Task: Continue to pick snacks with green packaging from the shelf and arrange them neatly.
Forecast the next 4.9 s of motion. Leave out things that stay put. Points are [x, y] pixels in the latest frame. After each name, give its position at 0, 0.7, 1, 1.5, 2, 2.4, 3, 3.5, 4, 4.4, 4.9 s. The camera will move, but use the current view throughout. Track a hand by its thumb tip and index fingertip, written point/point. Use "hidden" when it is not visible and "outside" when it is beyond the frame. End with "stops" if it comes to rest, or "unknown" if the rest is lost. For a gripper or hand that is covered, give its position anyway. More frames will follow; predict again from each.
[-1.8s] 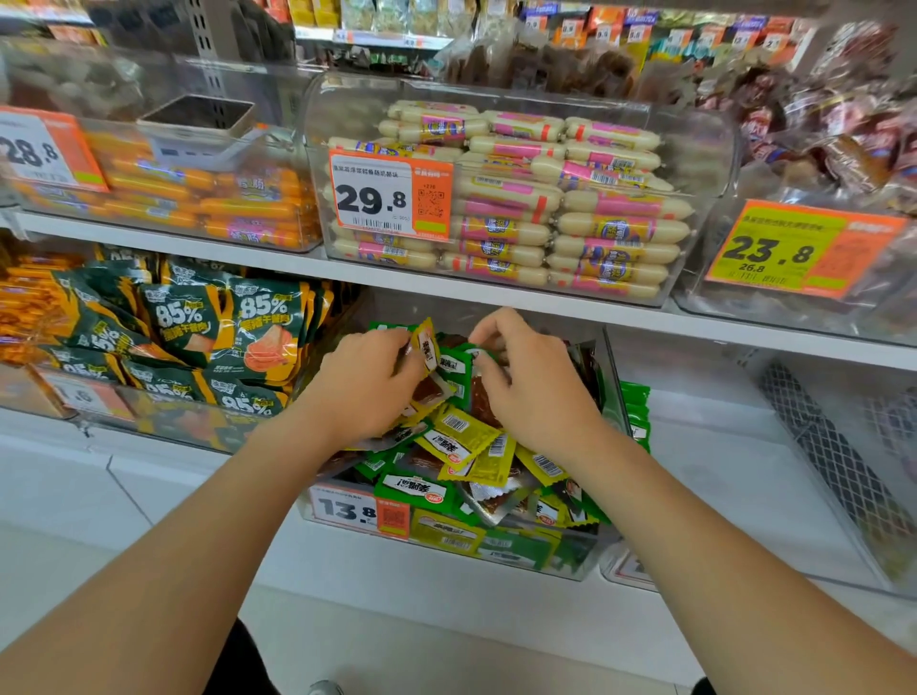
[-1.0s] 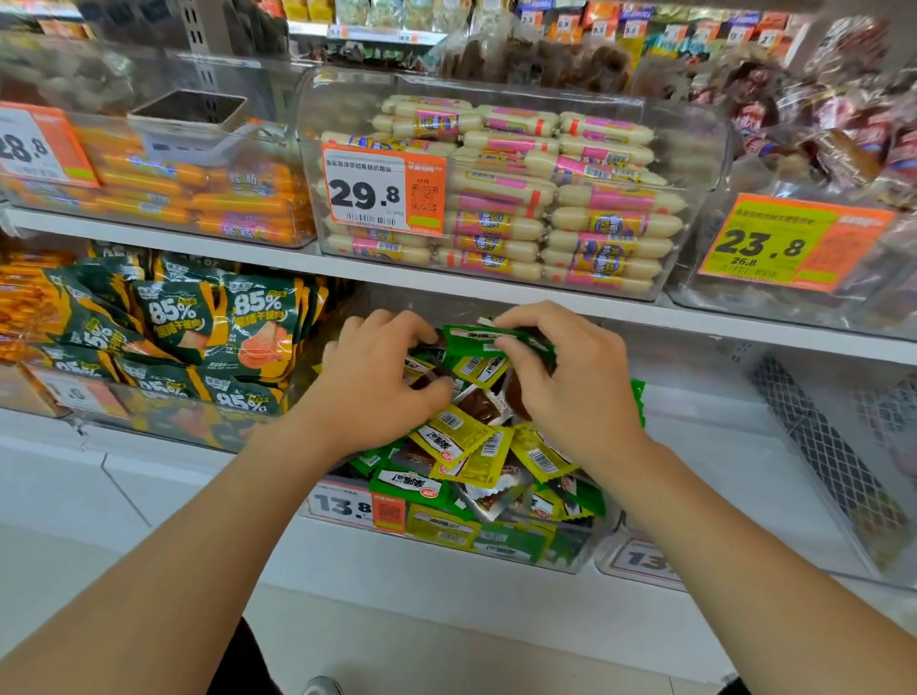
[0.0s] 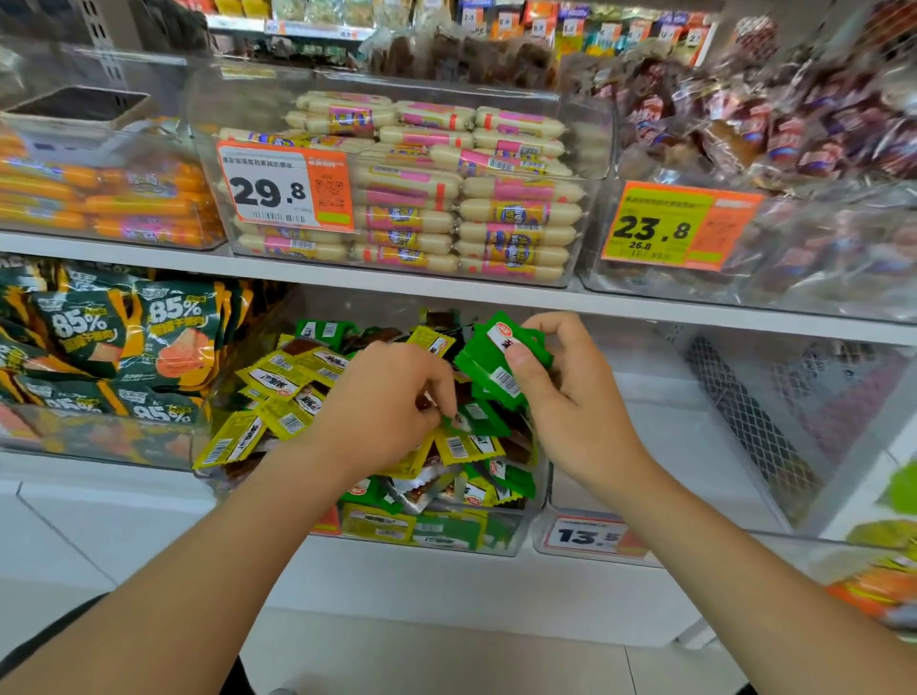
bunch of green snack packets: [502, 358] [535, 369] [563, 358] [588, 459] [553, 414] [556, 413] [560, 408] hidden hidden hidden hidden
green snack packet: hidden hidden hidden hidden hidden hidden hidden hidden [469, 383] [469, 383] [438, 358]
bunch of yellow snack packets: hidden hidden hidden hidden hidden hidden hidden [505, 379] [494, 370] [503, 342] [507, 362]
left hand: [439, 408]/[454, 413] [499, 353]/[508, 358] [542, 374]/[532, 336] [544, 408]/[549, 394] [538, 408]/[541, 397] [486, 403]/[508, 366] [475, 394]/[496, 360] [478, 390]/[486, 388] [442, 371]/[458, 374] [429, 350]/[442, 365] [396, 346]/[421, 348]
right hand: [512, 347]/[515, 339] [557, 345]/[543, 339] [580, 340]/[557, 379] [583, 448]/[590, 438] [559, 422]/[554, 401] [561, 424]/[566, 398] [571, 409]/[567, 390] [510, 404]/[525, 342] [512, 382]/[520, 368] [522, 358]/[508, 333] [512, 359]/[525, 349]

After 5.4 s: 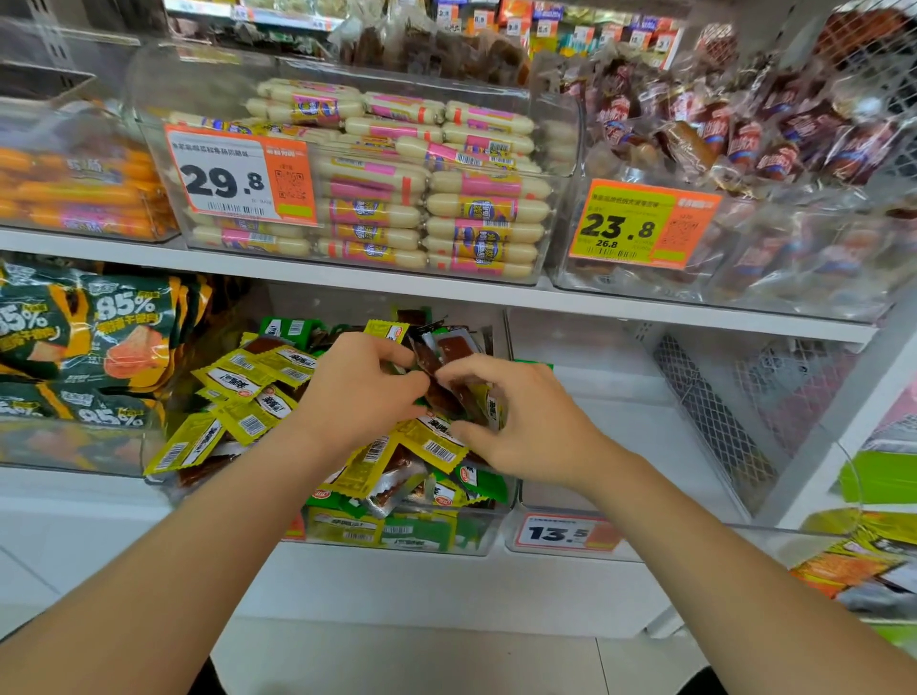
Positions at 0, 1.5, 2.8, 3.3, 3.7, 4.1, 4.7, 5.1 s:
green snack packet: hidden [463, 375] [527, 423] [525, 423] [528, 431] [529, 423] hidden hidden
left hand: [429, 377]/[426, 368] [397, 428]/[434, 370] [546, 466]/[511, 413] [549, 468]/[525, 382] [514, 482]/[506, 394] [480, 428]/[467, 398] [431, 437]/[441, 405] [395, 370]/[404, 357]
right hand: [457, 429]/[440, 380] [474, 376]/[463, 349] [544, 438]/[525, 407] [522, 444]/[544, 425] [525, 455]/[544, 424] [537, 420]/[547, 403] [460, 485]/[472, 439] [434, 492]/[452, 426]

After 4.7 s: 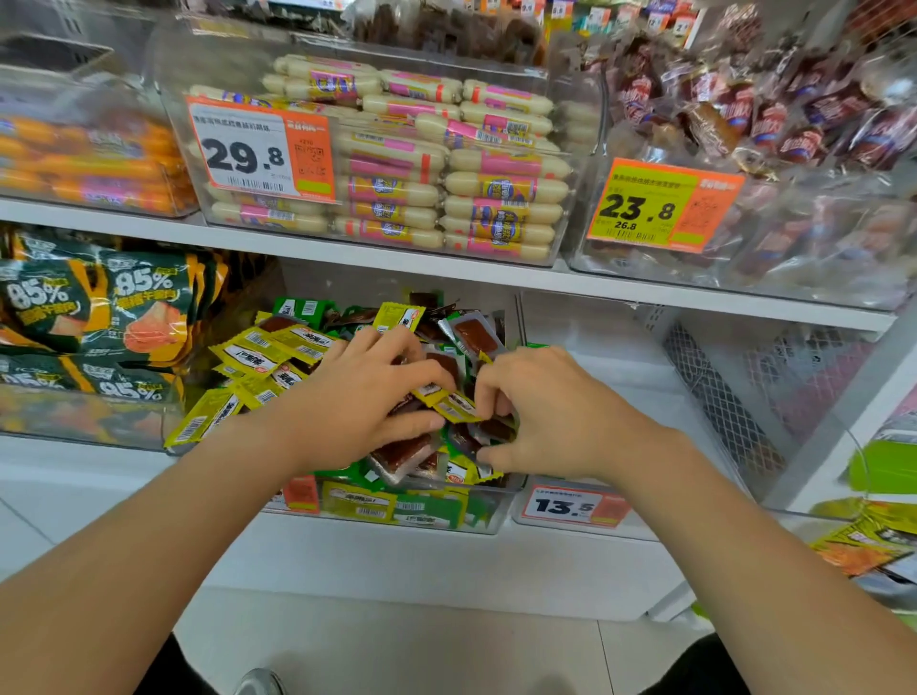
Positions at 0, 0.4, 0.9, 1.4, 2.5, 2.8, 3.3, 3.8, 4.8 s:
pair of green snack packets: hidden hidden hidden hidden [492, 357] [493, 355] [524, 328] [478, 352] [472, 338]
clear-backed brown snack packet: hidden [481, 421] [464, 381] [470, 411] hidden hidden hidden hidden hidden
left hand: [446, 415]/[455, 384] [409, 350]/[418, 337] [461, 423]/[432, 378] [469, 436]/[450, 411] [477, 477]/[442, 429] [460, 440]/[451, 442] [455, 351]/[453, 350] [436, 330]/[410, 316] [474, 356]/[456, 310]
right hand: [473, 463]/[485, 419] [447, 469]/[465, 406] [479, 382]/[469, 379] [492, 397]/[467, 388] [511, 345]/[508, 326] [522, 333]/[516, 343] [556, 306]/[552, 343] [510, 318]/[521, 349] [476, 367]/[493, 342]

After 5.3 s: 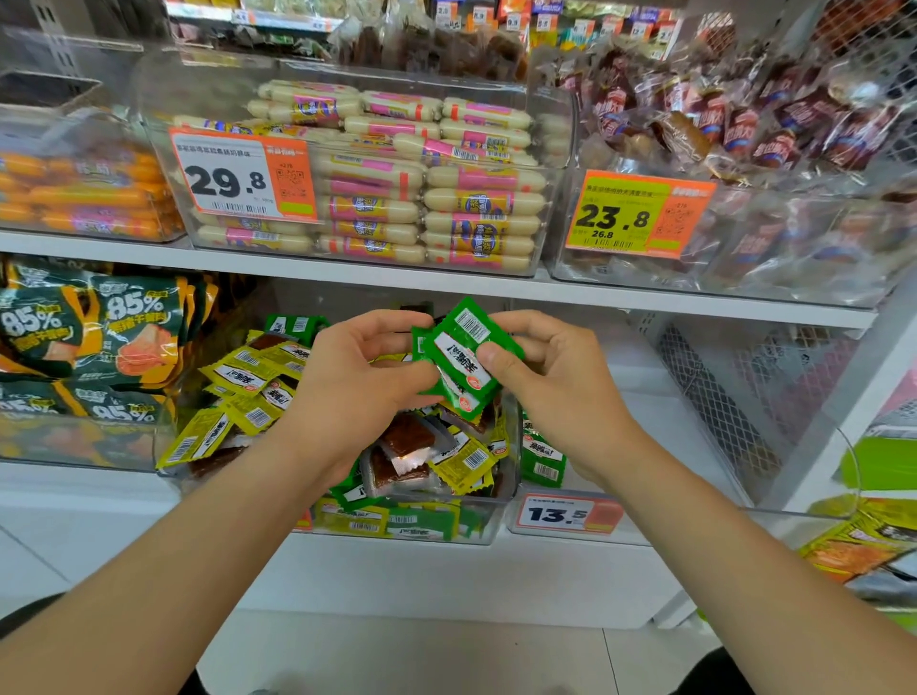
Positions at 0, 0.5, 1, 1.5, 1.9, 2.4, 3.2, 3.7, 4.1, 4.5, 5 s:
pair of green snack packets: [464, 355] [475, 349] [490, 361] [557, 464] [531, 422] [525, 420] [523, 413] [531, 415] [530, 419] hidden hidden
left hand: [438, 373]/[434, 327] [453, 351]/[450, 295] [469, 340]/[482, 322] [532, 415]/[532, 394] [547, 436]/[538, 390] [543, 437]/[537, 390] [545, 435]/[537, 389] [547, 434]/[538, 386] [512, 432]/[519, 395] [355, 385]/[320, 378] [306, 373]/[293, 349]
right hand: [484, 352]/[478, 332] [491, 351]/[490, 318] [504, 372]/[487, 310] [565, 471]/[556, 455] [541, 436]/[538, 392] [540, 434]/[535, 388] [541, 448]/[536, 388] [534, 443]/[533, 404] [530, 450]/[540, 419] [456, 371]/[428, 362] [297, 318]/[300, 293]

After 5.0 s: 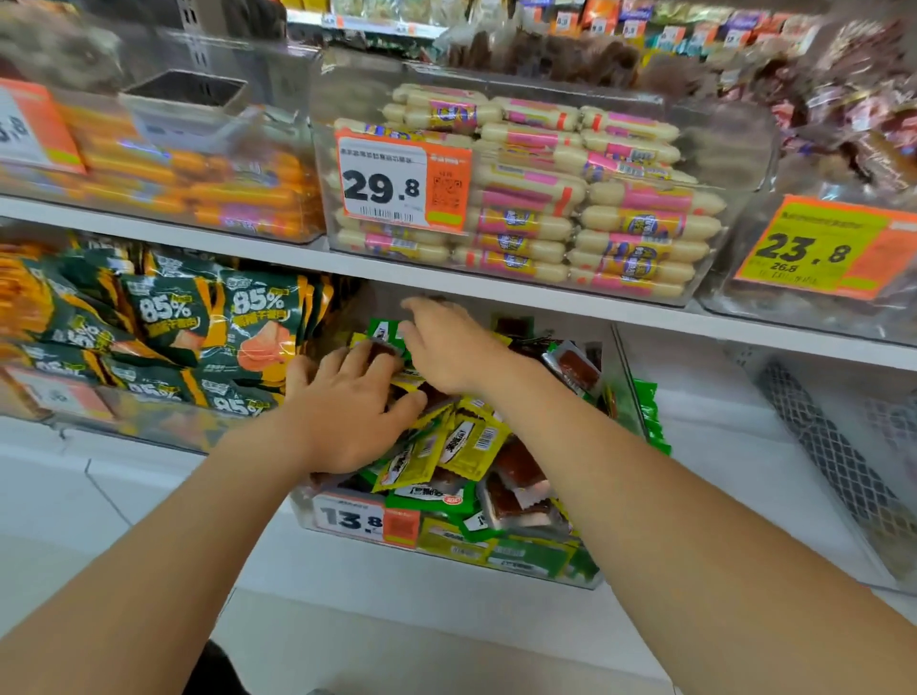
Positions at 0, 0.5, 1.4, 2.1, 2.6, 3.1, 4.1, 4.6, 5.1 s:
handful of green snack packets: [387, 334] [381, 332] [424, 340] [508, 350] [511, 351] [535, 370] [581, 377] [591, 375] [568, 380]
left hand: [422, 386]/[401, 357] [448, 444]/[379, 348] [450, 446]/[385, 337] [472, 363]/[467, 319] [472, 358]/[459, 341] [491, 340]/[521, 334] [547, 356]/[566, 353] [587, 429]/[588, 360] [537, 380]/[552, 322]
right hand: [408, 327]/[408, 300] [380, 348]/[399, 349] [446, 348]/[429, 318] [540, 342]/[521, 308] [535, 352]/[529, 335] [529, 366]/[539, 395] [599, 362]/[624, 339] [614, 363]/[611, 350] [596, 386]/[593, 369]

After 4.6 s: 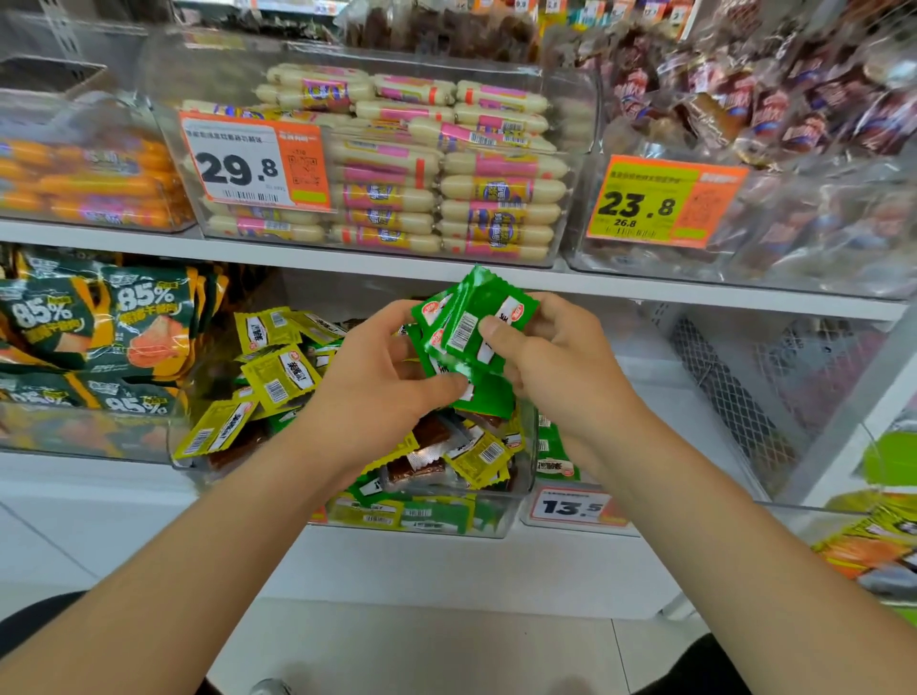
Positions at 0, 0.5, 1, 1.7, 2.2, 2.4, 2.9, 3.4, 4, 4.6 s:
handful of green snack packets: [470, 338] [451, 345] [457, 330] [575, 458] [546, 426] [544, 429] [548, 435] hidden hidden hidden
left hand: [464, 388]/[461, 324] [418, 347]/[423, 290] [455, 396]/[472, 331] [547, 420]/[552, 396] [557, 429]/[553, 392] [559, 430]/[553, 393] [506, 396]/[528, 401] [394, 523]/[379, 411] [352, 380]/[351, 343] [357, 404]/[318, 366]
right hand: [488, 324]/[487, 313] [475, 348]/[473, 333] [454, 395]/[456, 300] [602, 478]/[580, 442] [551, 449]/[536, 400] [549, 455]/[551, 381] [558, 466]/[561, 386] [446, 487]/[432, 428] [405, 380]/[402, 343] [413, 400]/[447, 329]

